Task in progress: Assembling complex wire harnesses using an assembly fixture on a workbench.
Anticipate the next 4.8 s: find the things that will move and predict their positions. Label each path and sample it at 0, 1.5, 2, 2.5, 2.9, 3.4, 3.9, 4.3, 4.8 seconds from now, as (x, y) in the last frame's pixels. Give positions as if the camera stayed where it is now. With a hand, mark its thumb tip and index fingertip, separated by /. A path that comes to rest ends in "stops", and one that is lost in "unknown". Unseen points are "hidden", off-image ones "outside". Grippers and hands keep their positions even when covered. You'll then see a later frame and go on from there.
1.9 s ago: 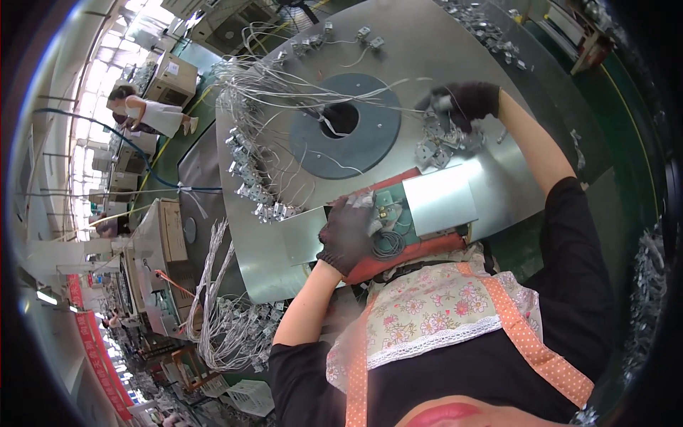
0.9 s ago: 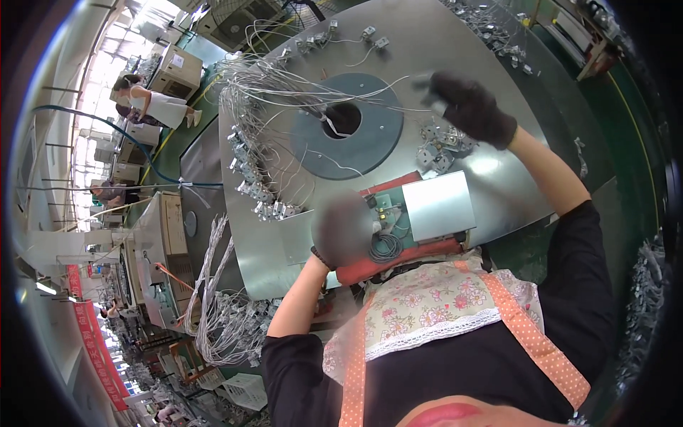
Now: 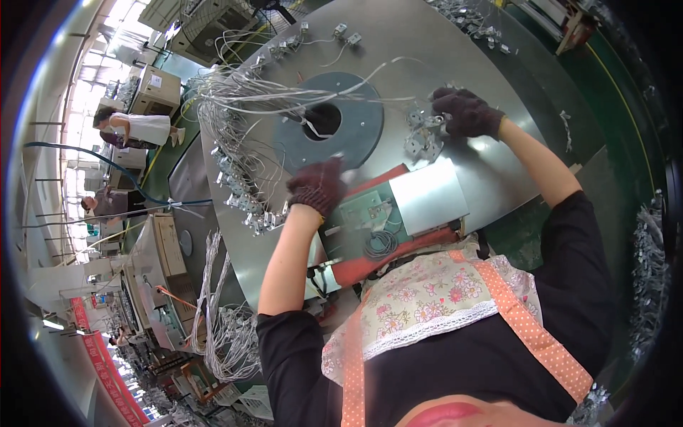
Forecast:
metal bracket part with white wire: hidden hidden hidden hidden hidden hidden (470, 57) (499, 94) (500, 196)
left hand: (353, 172)/(339, 162) (385, 131)/(386, 132) (369, 95)/(383, 101) (372, 85)/(380, 85) (366, 75)/(383, 79) (350, 64)/(376, 76) (366, 106)/(369, 98) (385, 106)/(383, 116) (384, 108)/(375, 93)
right hand: (449, 123)/(440, 114) (447, 109)/(441, 96) (416, 118)/(401, 106) (426, 51)/(422, 38) (433, 25)/(423, 5) (438, 118)/(423, 90) (468, 81)/(457, 57) (513, 120)/(501, 91) (495, 229)/(489, 191)

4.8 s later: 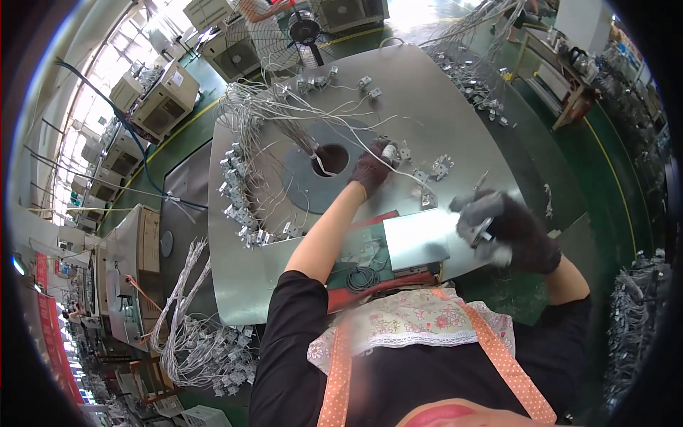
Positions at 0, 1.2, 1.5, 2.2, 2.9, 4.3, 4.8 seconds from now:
metal bracket part with white wire: (480, 230) hidden hidden (420, 125) (461, 119) (426, 230) (470, 238)
left hand: (387, 159)/(383, 145) (389, 179)/(367, 158) (393, 165)/(384, 163) (408, 119)/(414, 119) (398, 197)/(401, 188) (335, 259)/(336, 226) (401, 182)/(411, 192)
right hand: (474, 257)/(471, 225) (484, 187)/(477, 171) (442, 141)/(436, 132) (425, 136)/(420, 115) (462, 132)/(463, 107) (435, 243)/(425, 211) (449, 268)/(459, 198)

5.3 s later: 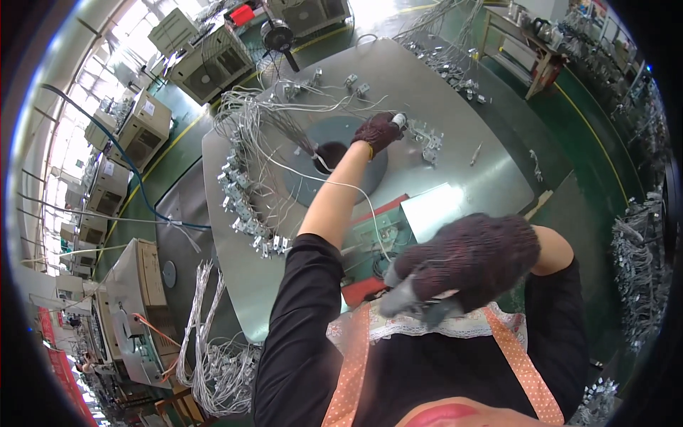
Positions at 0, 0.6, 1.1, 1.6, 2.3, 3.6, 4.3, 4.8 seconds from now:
metal bracket part with white wire: (445, 209) (386, 222) (386, 189) (386, 192) (387, 196) (371, 207) (376, 211) (376, 216)
left hand: (408, 124)/(404, 129) (384, 194)/(381, 186) (336, 220)/(332, 214) (327, 232)/(325, 225) (329, 230)/(328, 226) (331, 223)/(324, 228) stops
right hand: (444, 310)/(396, 299) (396, 229)/(372, 214) (381, 182)/(370, 181) (387, 215)/(381, 206) (392, 203)/(374, 176) (388, 215)/(362, 183) (389, 220)/(364, 188) (387, 223)/(364, 190)

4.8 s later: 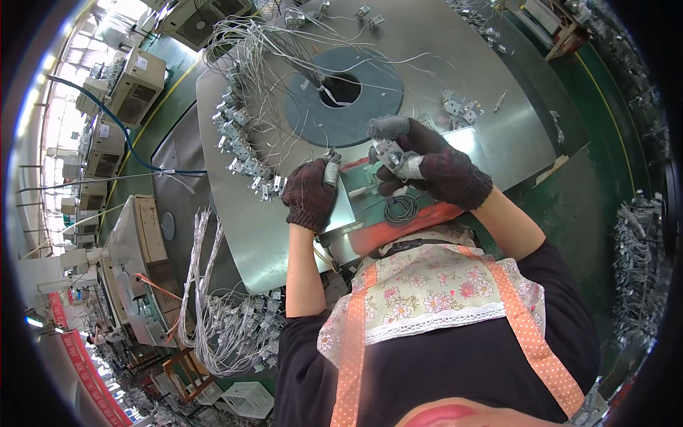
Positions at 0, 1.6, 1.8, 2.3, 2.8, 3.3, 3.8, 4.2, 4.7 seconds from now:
metal bracket part with white wire: (390, 156) (376, 159) (376, 163) (375, 170) (370, 171) (364, 166) (380, 165) (369, 163) (368, 168)
metal bracket part with white wire: hidden (424, 125) (424, 125) (411, 128) (431, 102) (470, 99) (522, 138) (438, 121) (454, 130)
left hand: (335, 164)/(328, 168) (387, 184)/(389, 164) (395, 185)/(392, 166) (391, 187)/(379, 160) (385, 189)/(379, 161) (385, 187)/(377, 159) (396, 186)/(382, 161) (383, 186)/(375, 162) (386, 189)/(374, 164)
right hand: (404, 165)/(376, 125) (394, 191)/(371, 152) (394, 193)/(375, 160) (420, 131)/(407, 123) (427, 106)/(418, 93) (482, 103)/(465, 79) (557, 138)/(503, 117) (442, 116)/(416, 111) (468, 144)/(424, 106)

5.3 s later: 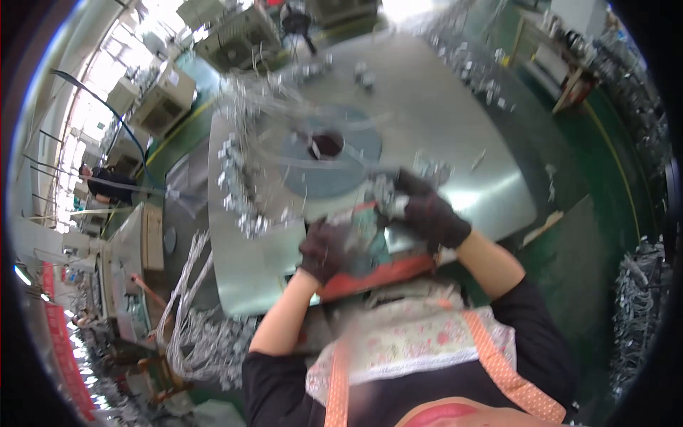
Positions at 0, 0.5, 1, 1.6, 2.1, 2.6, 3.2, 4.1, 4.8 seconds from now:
metal bracket part with white wire: (344, 225) (348, 225) (359, 223) hidden hidden (295, 220) stops
metal bracket part with white wire: (384, 193) (409, 193) (418, 197) (344, 229) (345, 231) (343, 220) (345, 226) (340, 224) (339, 225)
metal bracket part with white wire: hidden hidden hidden hidden hidden hidden hidden (421, 152) (421, 118)
left hand: (354, 248)/(346, 226) (356, 243)/(350, 220) (363, 239)/(359, 220) (305, 209)/(301, 203) (300, 204)/(291, 191) (354, 245)/(356, 229) (355, 244)/(344, 220) stops
right hand: (384, 208)/(369, 177) (416, 217)/(401, 183) (411, 210)/(403, 184) (361, 236)/(347, 227) (358, 234)/(349, 226) (354, 254)/(339, 223) (421, 170)/(411, 151) (419, 154)/(406, 146) (425, 118)/(418, 111)

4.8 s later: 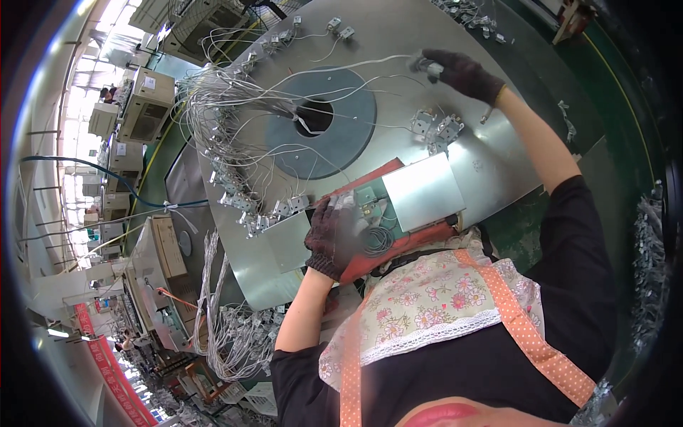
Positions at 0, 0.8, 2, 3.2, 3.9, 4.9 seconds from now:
metal bracket part with white wire: (420, 65) (415, 89) (473, 133) (359, 186) (358, 209) (351, 199)
left hand: (366, 222)/(352, 196) (366, 220)/(354, 194) (370, 219)/(354, 195) (305, 190)/(302, 185) (298, 196)/(295, 195) (367, 223)/(367, 202)
right hand: (427, 66)/(416, 57) (438, 100)/(431, 95) (472, 136)/(464, 106) (367, 198)/(345, 164) (374, 212)/(359, 203) (371, 225)/(340, 191)

